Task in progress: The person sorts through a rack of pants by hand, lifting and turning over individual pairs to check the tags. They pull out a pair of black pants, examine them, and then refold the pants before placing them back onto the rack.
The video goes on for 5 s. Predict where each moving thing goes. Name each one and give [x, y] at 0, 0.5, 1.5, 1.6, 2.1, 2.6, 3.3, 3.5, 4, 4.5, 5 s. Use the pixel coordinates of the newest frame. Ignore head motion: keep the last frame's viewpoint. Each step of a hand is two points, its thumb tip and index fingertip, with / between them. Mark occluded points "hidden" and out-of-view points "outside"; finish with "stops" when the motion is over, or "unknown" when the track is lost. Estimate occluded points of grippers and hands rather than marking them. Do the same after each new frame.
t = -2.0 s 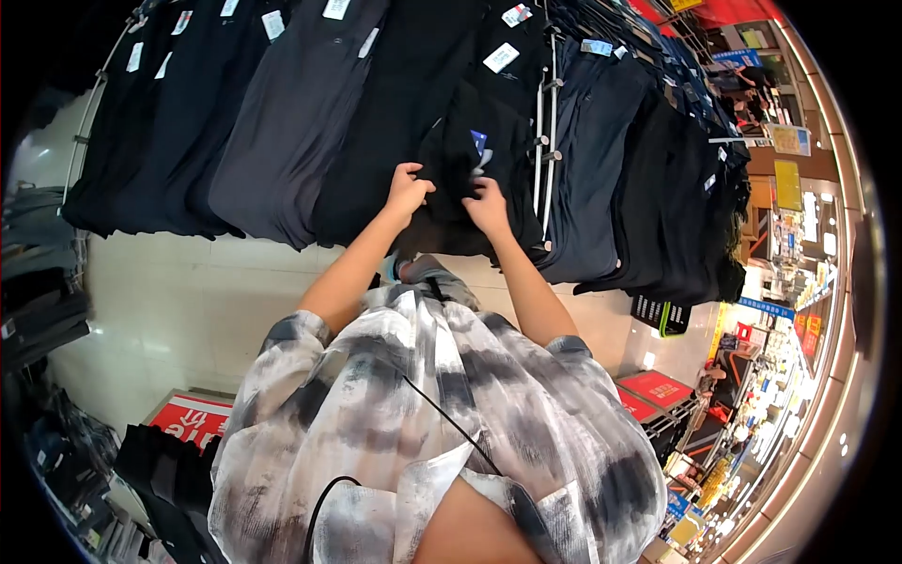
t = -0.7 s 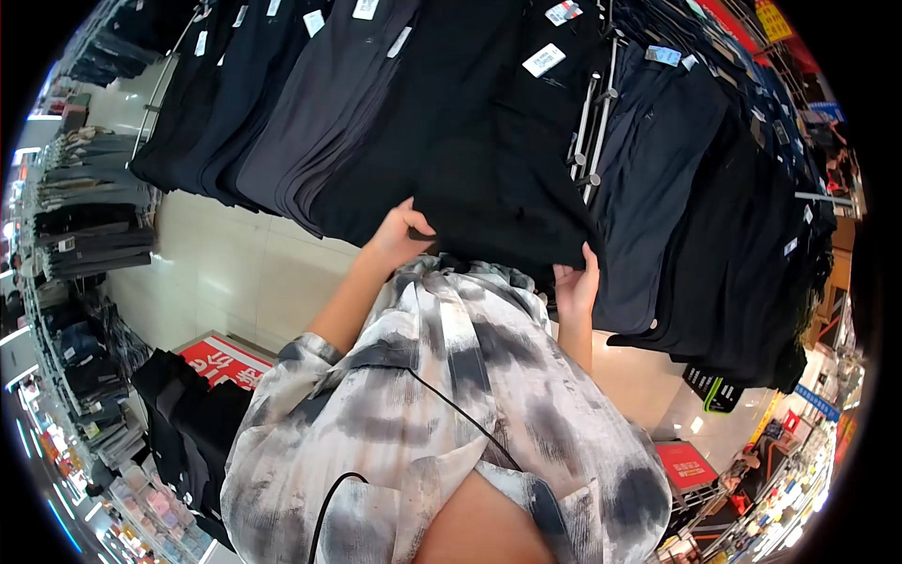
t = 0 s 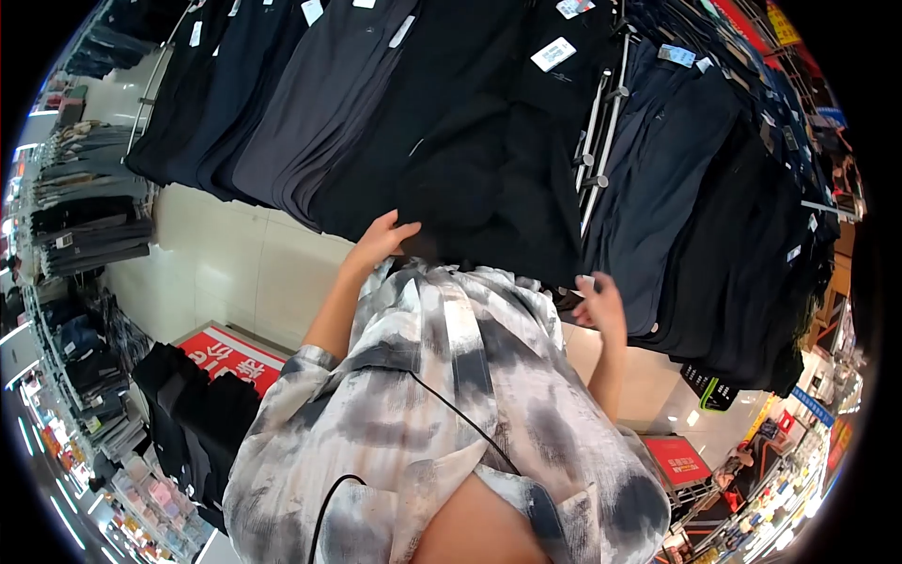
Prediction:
black pants with small logo: [490, 197] [482, 197] [469, 190] [470, 188] [477, 183] [490, 181] [498, 178] [498, 179] [496, 177] [487, 181] [485, 180]
left hand: [416, 224]/[414, 229] [414, 186]/[394, 192] [405, 187]/[385, 197] [404, 187]/[385, 196] [403, 186]/[387, 195] [410, 192]/[401, 182] [459, 212]/[455, 208] [455, 209]/[453, 207] [415, 191]/[414, 189] [389, 181]/[386, 178] [394, 185]/[391, 174]
right hand: [579, 278]/[589, 276] [418, 186]/[428, 190] [414, 195]/[421, 207] [416, 196]/[422, 208] [450, 208]/[457, 218] [470, 208]/[476, 215] [469, 218]/[471, 216] stops

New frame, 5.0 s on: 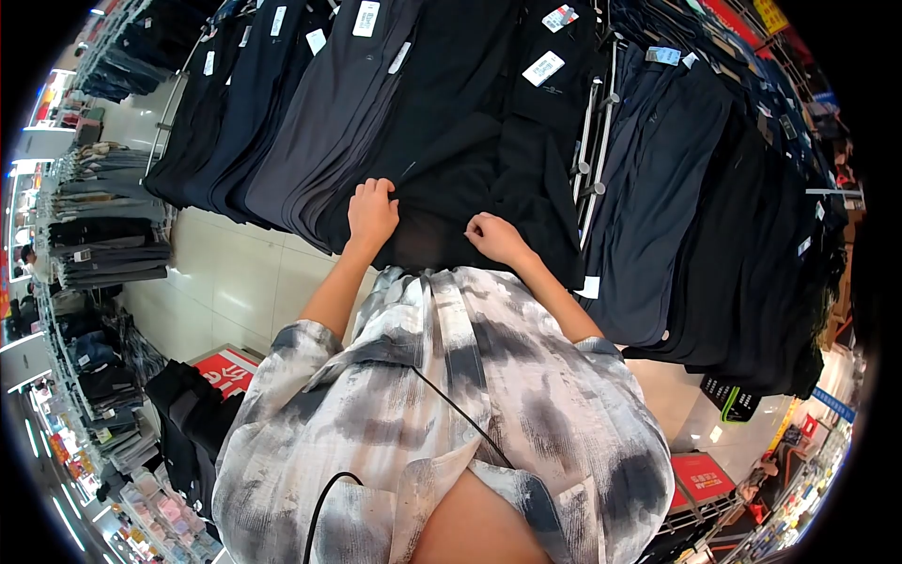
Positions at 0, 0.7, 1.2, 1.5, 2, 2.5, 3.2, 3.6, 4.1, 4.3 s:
black pants with small logo: [482, 195] [495, 204] [495, 206] [480, 188] [448, 186] [450, 186] [456, 209] [460, 209] [446, 222] [445, 223]
left hand: [395, 202]/[391, 192] [458, 272]/[485, 245] [489, 287]/[506, 255] [419, 206]/[466, 222] [396, 247]/[406, 254] [410, 242]/[417, 244] [427, 247]/[427, 246] [420, 222]/[422, 228] [408, 209]/[412, 198] [433, 199]/[442, 200]
right hand: [469, 235]/[472, 234] [573, 252]/[584, 248] [569, 264]/[584, 254] [436, 245]/[441, 207] [425, 255]/[420, 241] [419, 239]/[424, 229] [446, 164]/[456, 163] [426, 205]/[444, 214] [431, 192]/[436, 198] [436, 189]/[442, 198]

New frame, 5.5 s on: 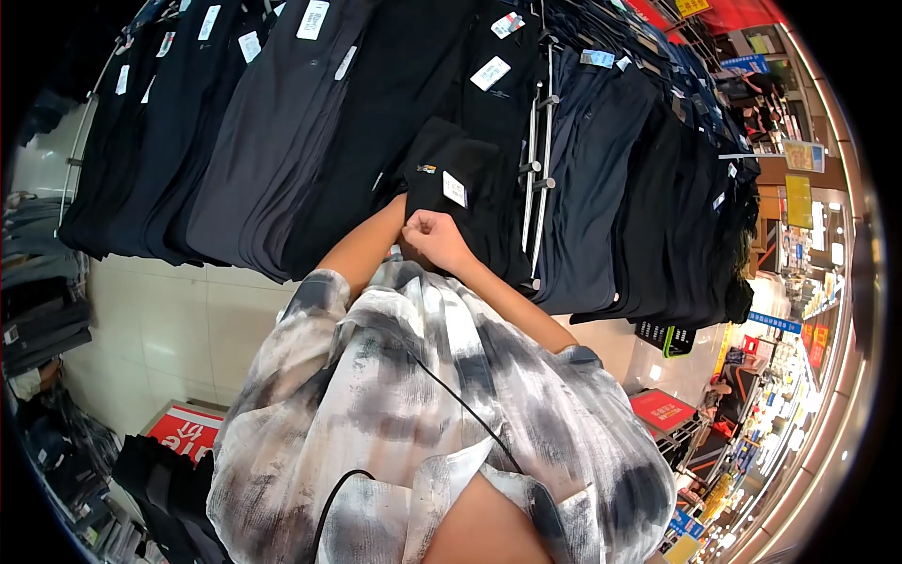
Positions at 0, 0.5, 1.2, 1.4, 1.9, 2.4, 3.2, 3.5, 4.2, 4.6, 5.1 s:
black pants with small logo: [454, 200] [452, 202] [450, 211] [454, 207] [428, 215] [433, 211] [433, 215] [444, 193] [441, 204] [445, 202] [446, 222]
left hand: [445, 186]/[457, 192] [452, 183]/[464, 188] [469, 173]/[480, 175] [460, 202]/[465, 189] [395, 161]/[388, 167] [415, 147]/[409, 152] [409, 148]/[405, 162] [401, 149]/[396, 159] [391, 219]/[366, 206] [400, 229]/[376, 192] [400, 203]/[413, 195]
right hand: [403, 232]/[408, 238] [399, 236]/[405, 243] [445, 156]/[455, 173] [451, 148]/[458, 159] [409, 186]/[409, 164] [413, 168]/[417, 162] [405, 192]/[414, 190] [402, 236]/[412, 231] [440, 278]/[421, 251] [430, 270]/[418, 241] [436, 285]/[447, 235]

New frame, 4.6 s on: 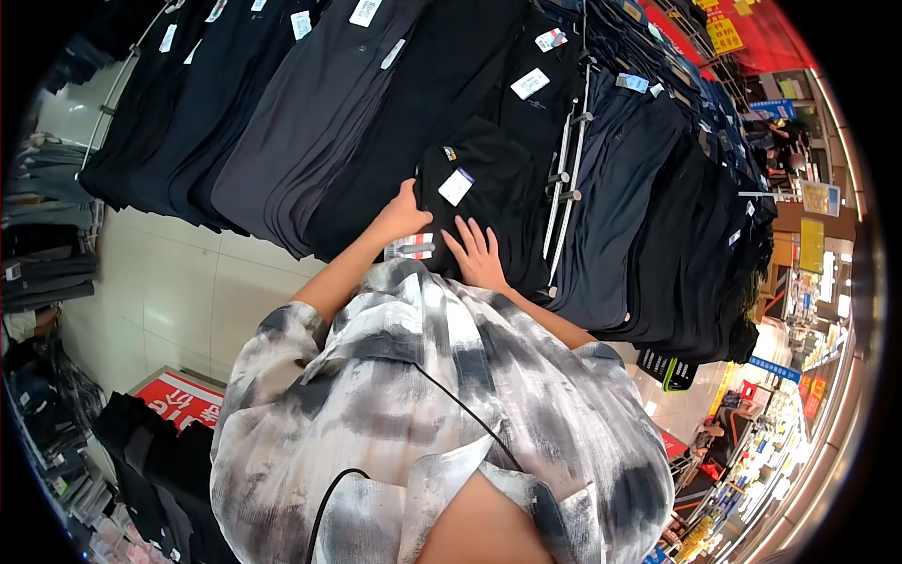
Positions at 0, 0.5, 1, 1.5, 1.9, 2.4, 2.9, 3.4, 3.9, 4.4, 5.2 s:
black pants with small logo: [476, 197] [475, 216] [473, 218] [498, 200] [481, 208] [469, 218] [470, 203] [489, 200] [489, 198] [492, 194] [516, 192]
left hand: [429, 217]/[410, 179] [433, 191]/[446, 186] [424, 174]/[431, 171] [469, 216]/[478, 195] [457, 172]/[479, 182] [464, 180]/[446, 195] [462, 141]/[451, 173] [503, 160]/[476, 192] [501, 171]/[478, 198] [498, 185]/[471, 187] [515, 247]/[506, 240]
right hand: [452, 262]/[445, 231] [456, 277]/[475, 228] [504, 233]/[503, 208] [556, 149]/[534, 149] [519, 175]/[519, 176] [466, 196]/[476, 202] [468, 217]/[465, 234] [476, 231]/[479, 202] [496, 193]/[506, 167] [467, 244]/[457, 233] [482, 207]/[475, 201]

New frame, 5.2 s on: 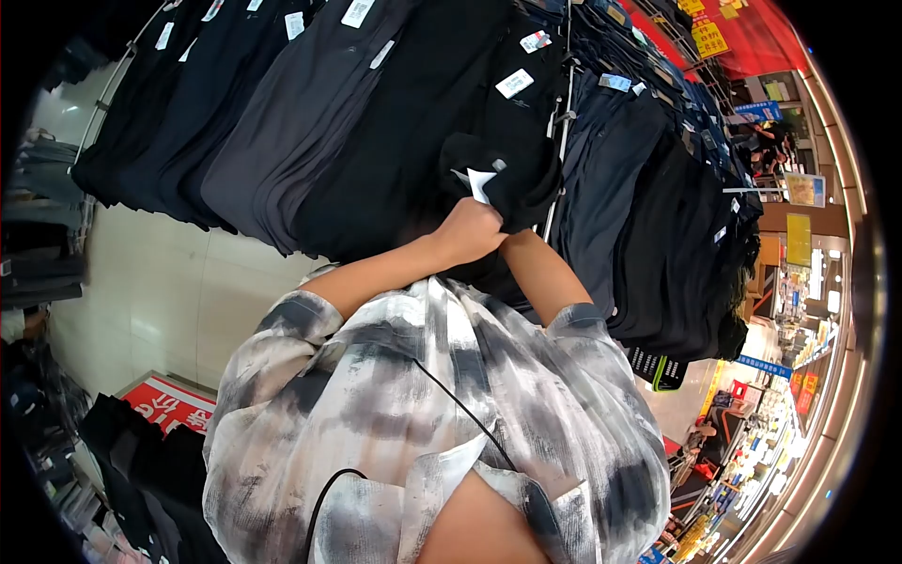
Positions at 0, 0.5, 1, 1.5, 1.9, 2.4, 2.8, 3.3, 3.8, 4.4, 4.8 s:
black pants with small logo: [500, 183] [505, 184] [511, 190] [486, 187] [459, 197] [418, 199] [405, 204] stops
left hand: [500, 233]/[491, 227] [499, 232]/[491, 225] [504, 238]/[500, 227] [504, 195]/[472, 201] [457, 154]/[441, 171] [350, 145]/[352, 165] [385, 180]/[370, 174] [403, 198]/[400, 195] [391, 184]/[385, 184] [359, 158]/[352, 161] [342, 148]/[309, 150]
right hand: [467, 201]/[460, 196] [473, 201]/[465, 197] [481, 208]/[474, 206] [461, 194]/[458, 192] [467, 210]/[465, 213] [432, 178]/[429, 164] [419, 210]/[423, 199] [414, 201]/[421, 196] [413, 205]/[421, 204] [423, 226]/[433, 224] [422, 231]/[431, 228]

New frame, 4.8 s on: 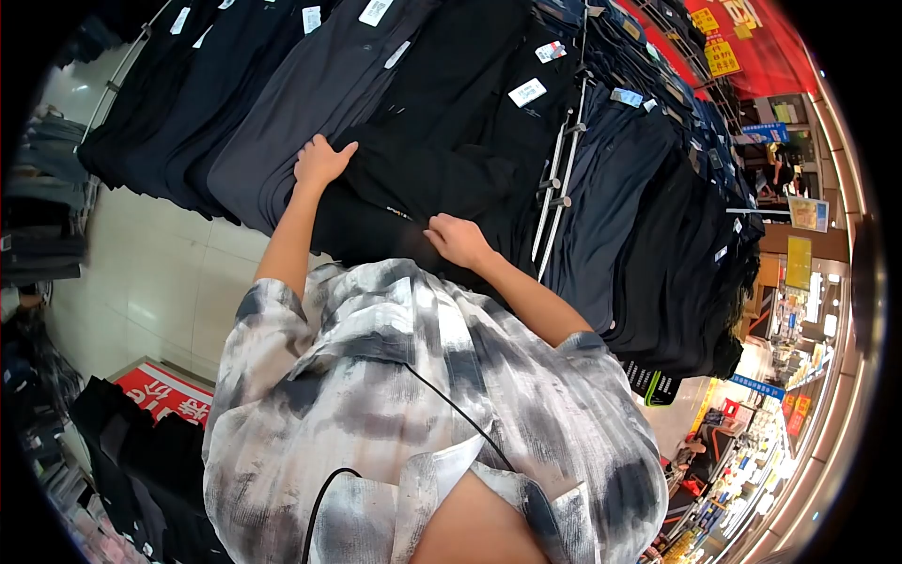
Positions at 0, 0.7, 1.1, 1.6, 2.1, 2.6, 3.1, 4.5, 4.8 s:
black pants with small logo: [416, 204] [420, 199] [434, 204] [513, 129] [561, 75] [503, 123] [508, 132] [523, 151] [523, 151]
left hand: [353, 147]/[319, 146] [380, 147]/[354, 143] [382, 148]/[378, 128] [560, 25]/[584, 20] outside [543, 56]/[552, 37] [497, 181]/[497, 157] [341, 192]/[345, 163] [351, 123]/[350, 94]
right hand: [428, 234]/[437, 232] [434, 235]/[440, 235] [442, 224]/[445, 220] [573, 71]/[573, 64] outside [573, 41]/[572, 46] [571, 39]/[576, 50] [443, 213]/[459, 196] [452, 198]/[464, 178]

